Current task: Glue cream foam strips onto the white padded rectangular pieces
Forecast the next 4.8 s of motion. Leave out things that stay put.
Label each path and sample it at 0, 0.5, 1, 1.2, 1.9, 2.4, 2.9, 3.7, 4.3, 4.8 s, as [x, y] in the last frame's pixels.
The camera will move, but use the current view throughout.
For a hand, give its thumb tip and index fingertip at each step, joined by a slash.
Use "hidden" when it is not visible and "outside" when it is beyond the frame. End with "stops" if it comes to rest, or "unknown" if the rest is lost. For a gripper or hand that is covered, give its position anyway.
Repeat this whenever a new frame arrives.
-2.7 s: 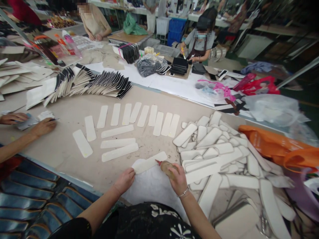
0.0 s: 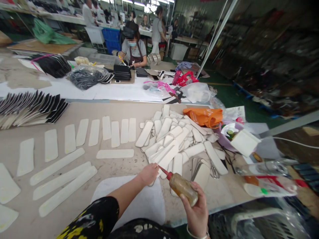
glue squeeze bottle with red nozzle: [182, 188] [202, 202] [211, 208] [204, 205] [134, 196] [116, 195] [107, 196] [144, 180] [125, 188] [136, 184]
long cream foam strip: [167, 159] [169, 157] [165, 166] [150, 176] [120, 194] [117, 185] stops
left hand: [157, 173]/[158, 173] [160, 170]/[160, 171] [156, 174]/[157, 174] [135, 188]/[137, 189] [96, 215]/[102, 210] [95, 206]/[100, 203] [94, 204]/[99, 205] [96, 204]/[101, 201] stops
right hand: [184, 195]/[192, 186] [204, 211]/[212, 202] [213, 216]/[221, 206] [207, 213]/[215, 202] [137, 201]/[140, 189] [119, 199]/[120, 190] [113, 199]/[105, 196] [146, 184]/[144, 178] [127, 192]/[125, 187] [138, 189]/[138, 182]

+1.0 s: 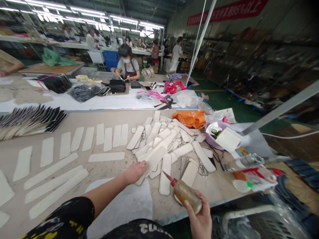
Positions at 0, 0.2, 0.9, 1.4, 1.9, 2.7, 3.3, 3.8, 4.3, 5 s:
glue squeeze bottle with red nozzle: [187, 196] [179, 192] [118, 190] [101, 191] [94, 192] [130, 177] [111, 185] [121, 181] [95, 194] [124, 182]
long cream foam strip: [151, 164] [136, 173] [106, 193] [104, 185] [104, 184] [105, 184] [104, 183] [103, 184] [105, 183] hidden
left hand: [141, 171]/[143, 172] [121, 185]/[123, 187] [83, 215]/[89, 210] [83, 206]/[89, 204] stops
right hand: [187, 201]/[196, 194] [180, 198]/[189, 189] [120, 195]/[123, 184] [104, 195]/[105, 185] [99, 195]/[91, 192] [131, 181]/[130, 176] [113, 189]/[110, 183] [123, 185]/[123, 178] [100, 197]/[94, 192] [129, 186]/[124, 182]

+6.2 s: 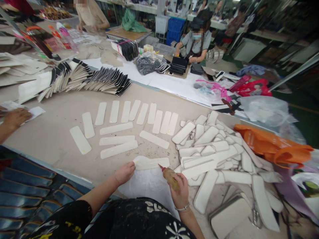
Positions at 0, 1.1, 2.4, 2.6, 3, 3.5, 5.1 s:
glue squeeze bottle with red nozzle: [170, 178] [171, 180] outside outside [227, 231] [165, 189] [169, 180]
long cream foam strip: [152, 163] [119, 161] stops
long cream foam strip: hidden hidden [204, 166] [205, 178] [159, 171] [149, 168] hidden
long cream foam strip: hidden hidden hidden [204, 179] [158, 170] [149, 169] hidden
left hand: [135, 170]/[134, 172] [97, 169]/[99, 168] [191, 177]/[188, 178] [188, 181]/[186, 181] [141, 179]/[140, 181] [129, 182]/[132, 179] unknown
right hand: [171, 182]/[173, 176] [173, 185]/[178, 178] outside outside outside/[239, 236] [168, 194]/[170, 187] [170, 185]/[170, 180]

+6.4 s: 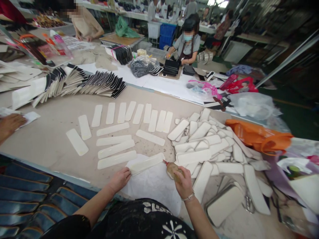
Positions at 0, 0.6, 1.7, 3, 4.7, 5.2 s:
long cream foam strip: [147, 163] [148, 163] [147, 163] [147, 163] [39, 156] [12, 149]
left hand: [131, 175]/[131, 177] [131, 175]/[130, 178] [131, 174]/[130, 178] [131, 174]/[130, 178] [0, 164]/[1, 168] [35, 158]/[34, 160]
right hand: [177, 177]/[173, 172] [172, 175]/[167, 171] [173, 170]/[174, 165] [169, 174]/[166, 168] unknown

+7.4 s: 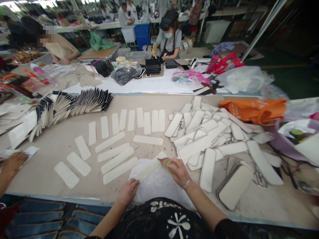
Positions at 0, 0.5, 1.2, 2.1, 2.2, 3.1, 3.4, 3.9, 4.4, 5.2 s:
glue squeeze bottle with red nozzle: [169, 165] [174, 163] [153, 178] [170, 168] [174, 165] [174, 161] [172, 159] [170, 168] [174, 168] [166, 169]
long cream foam strip: [151, 167] [151, 167] [152, 166] [151, 166] [151, 167] [151, 166] [151, 166] [151, 166] [141, 172] [99, 192]
left hand: [137, 184]/[140, 183] [138, 183]/[140, 183] [138, 184]/[140, 184] [139, 182]/[139, 186] [139, 182]/[139, 186] [139, 182]/[139, 185] [139, 182]/[139, 185] [139, 182]/[139, 185] [124, 189]/[125, 191] [73, 202]/[75, 205]
right hand: [172, 170]/[167, 166] [177, 168]/[174, 163] [156, 182]/[153, 178] [174, 173]/[169, 170] [178, 170]/[173, 166] [177, 165]/[174, 161] [176, 163]/[172, 158] [174, 172]/[171, 167] [176, 172]/[178, 165] [166, 174]/[169, 166]

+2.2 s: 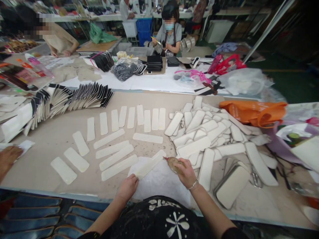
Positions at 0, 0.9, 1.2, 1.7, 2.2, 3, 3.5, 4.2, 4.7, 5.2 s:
glue squeeze bottle with red nozzle: [174, 164] [174, 160] [172, 158] [170, 167] [174, 167] [166, 168] [164, 167] [205, 178] [249, 213] [247, 207]
long cream foam strip: [151, 165] [151, 164] [151, 164] [151, 164] [140, 169] [98, 189] hidden hidden hidden hidden
left hand: [138, 180]/[137, 184] [138, 179]/[137, 183] [138, 179]/[137, 183] [137, 180]/[137, 182] [122, 187]/[123, 188] [70, 198]/[72, 202] unknown
right hand: [178, 169]/[173, 165] [177, 164]/[174, 160] [175, 162]/[172, 157] [173, 171]/[171, 166] [176, 171]/[178, 164] [166, 173]/[170, 165] [165, 171]/[169, 164] [207, 183]/[214, 178] [252, 220]/[261, 216] [250, 214]/[258, 211]

